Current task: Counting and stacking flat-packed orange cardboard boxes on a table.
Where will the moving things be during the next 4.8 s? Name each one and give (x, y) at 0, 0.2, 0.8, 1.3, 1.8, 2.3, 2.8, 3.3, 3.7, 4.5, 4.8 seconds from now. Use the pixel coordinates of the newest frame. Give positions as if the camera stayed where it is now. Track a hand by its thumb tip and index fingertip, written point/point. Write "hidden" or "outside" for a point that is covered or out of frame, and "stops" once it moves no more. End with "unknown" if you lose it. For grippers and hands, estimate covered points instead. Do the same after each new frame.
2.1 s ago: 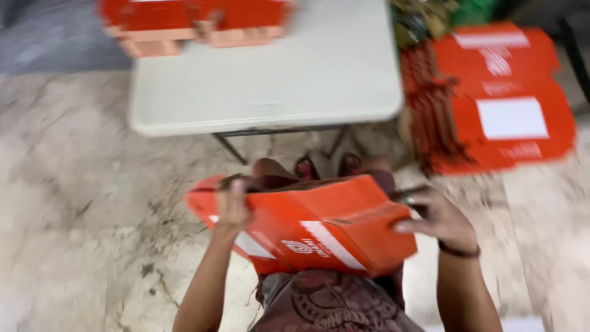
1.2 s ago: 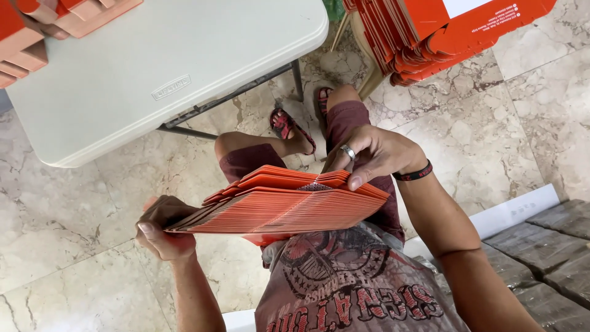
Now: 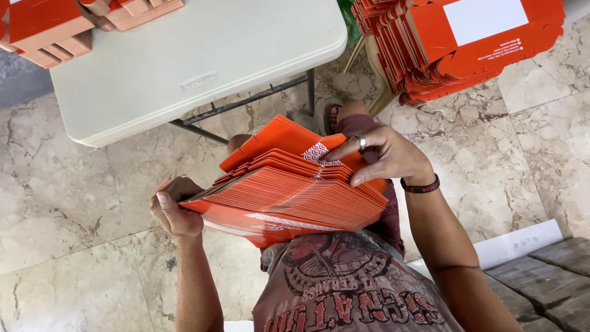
bundle of flat orange cardboard boxes: (288, 189) (286, 190) (287, 188) (289, 188) (286, 188) (268, 193) (267, 191) (260, 195) (254, 193) (270, 189) (268, 188)
right hand: (350, 187)/(329, 159) (350, 184)/(331, 158) (351, 198)/(324, 164) (347, 189)/(325, 161) (346, 175)/(326, 165) (341, 198)/(319, 163) (343, 189)/(326, 158) (331, 161)/(318, 155) (345, 189)/(315, 153) (334, 198)/(316, 157) (334, 170)/(316, 161)

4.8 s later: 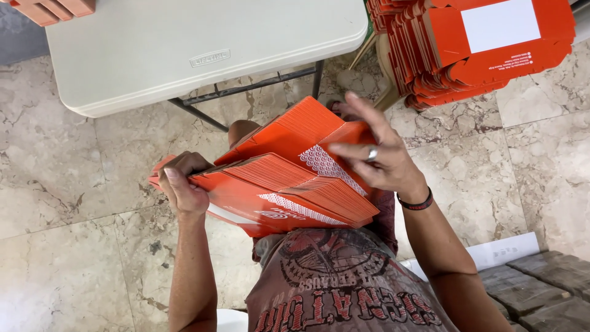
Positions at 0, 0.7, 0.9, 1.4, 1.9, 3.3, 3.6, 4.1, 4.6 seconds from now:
right hand: (349, 163)/(332, 151) (345, 198)/(326, 155) (344, 195)/(326, 154) (335, 158)/(325, 152) (337, 200)/(322, 153) (331, 209)/(315, 156) (329, 200)/(315, 157) (330, 194)/(316, 158) (336, 179)/(308, 170)

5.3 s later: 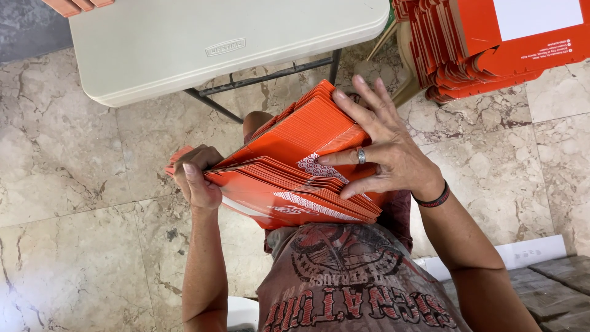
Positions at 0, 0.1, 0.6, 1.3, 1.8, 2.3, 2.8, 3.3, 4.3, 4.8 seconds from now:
bundle of flat orange cardboard boxes: (290, 164) (290, 165) (291, 167) (310, 158) (311, 158) (318, 155) (318, 155) (318, 155) (305, 110) outside
thin bunch of flat orange cardboard boxes: hidden hidden hidden hidden (321, 149) (325, 147) outside outside stops
left hand: (190, 165)/(220, 173) (189, 165)/(220, 175) (190, 165)/(222, 173) (341, 77)/(320, 90) (350, 88)/(344, 77) (342, 91)/(346, 84) outside (310, 119)/(316, 113) (184, 145)/(192, 139) outside
right hand: (336, 196)/(321, 160) (335, 194)/(322, 159) (334, 167)/(325, 150) (382, 132)/(398, 125) (389, 132)/(393, 124) (450, 158)/(411, 141) outside (554, 40)/(556, 56) (424, 76)/(436, 82) outside

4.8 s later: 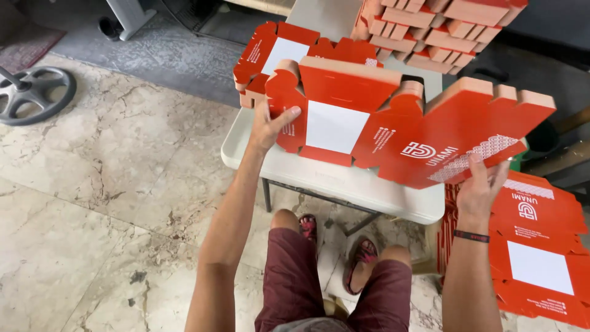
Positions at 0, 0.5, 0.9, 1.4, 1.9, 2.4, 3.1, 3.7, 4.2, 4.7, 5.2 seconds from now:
bundle of flat orange cardboard boxes: (387, 129) (375, 114) (375, 127) (327, 37) (312, 51) (311, 70) (308, 70) (305, 73) (293, 79) (300, 83) (306, 82)
left hand: (298, 108)/(292, 105) (293, 124)/(275, 97) (282, 131)/(274, 113) (247, 11)/outside (249, 25)/(252, 14) (230, 60)/(224, 46) (236, 91)/(232, 90) (260, 19)/(244, 29) (261, 26)/(246, 34) (251, 30)/(236, 27) (263, 7)/(242, 11)
right hand: (476, 153)/(508, 152) (458, 155)/(489, 149) (474, 161)/(481, 148) (412, 51)/(410, 53) (384, 62)/(383, 65) (400, 75)/(399, 95) (371, 109)/(371, 107) (376, 108)/(378, 97) (376, 105)/(375, 102) (375, 105)/(375, 103) (374, 113)/(373, 100)

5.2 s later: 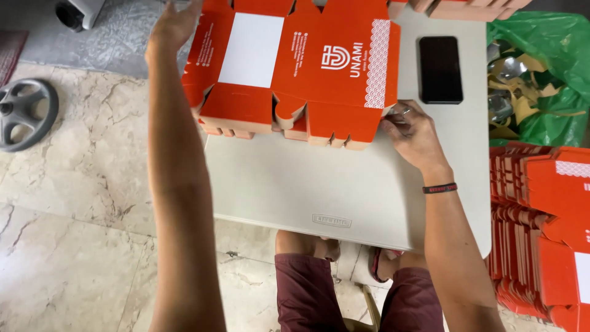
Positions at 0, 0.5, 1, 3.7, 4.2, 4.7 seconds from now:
bundle of flat orange cardboard boxes: (293, 63) (270, 55) stops
left hand: outside (412, 327)/(425, 320) (552, 306)/(521, 265) outside/(560, 276) (557, 318)/(542, 266) (573, 329)/(546, 270)
right hand: (385, 121)/(382, 103) (499, 289)/(497, 274) outside unknown

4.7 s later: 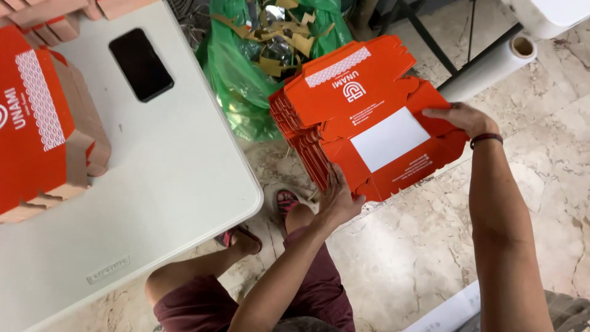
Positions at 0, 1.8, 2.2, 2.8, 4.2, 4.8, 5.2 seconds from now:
bundle of flat orange cardboard boxes: (371, 118) (353, 327) (7, 285) outside outside outside outside
left hand: (365, 194)/(334, 164) (247, 302)/(235, 275) outside outside outside outside outside

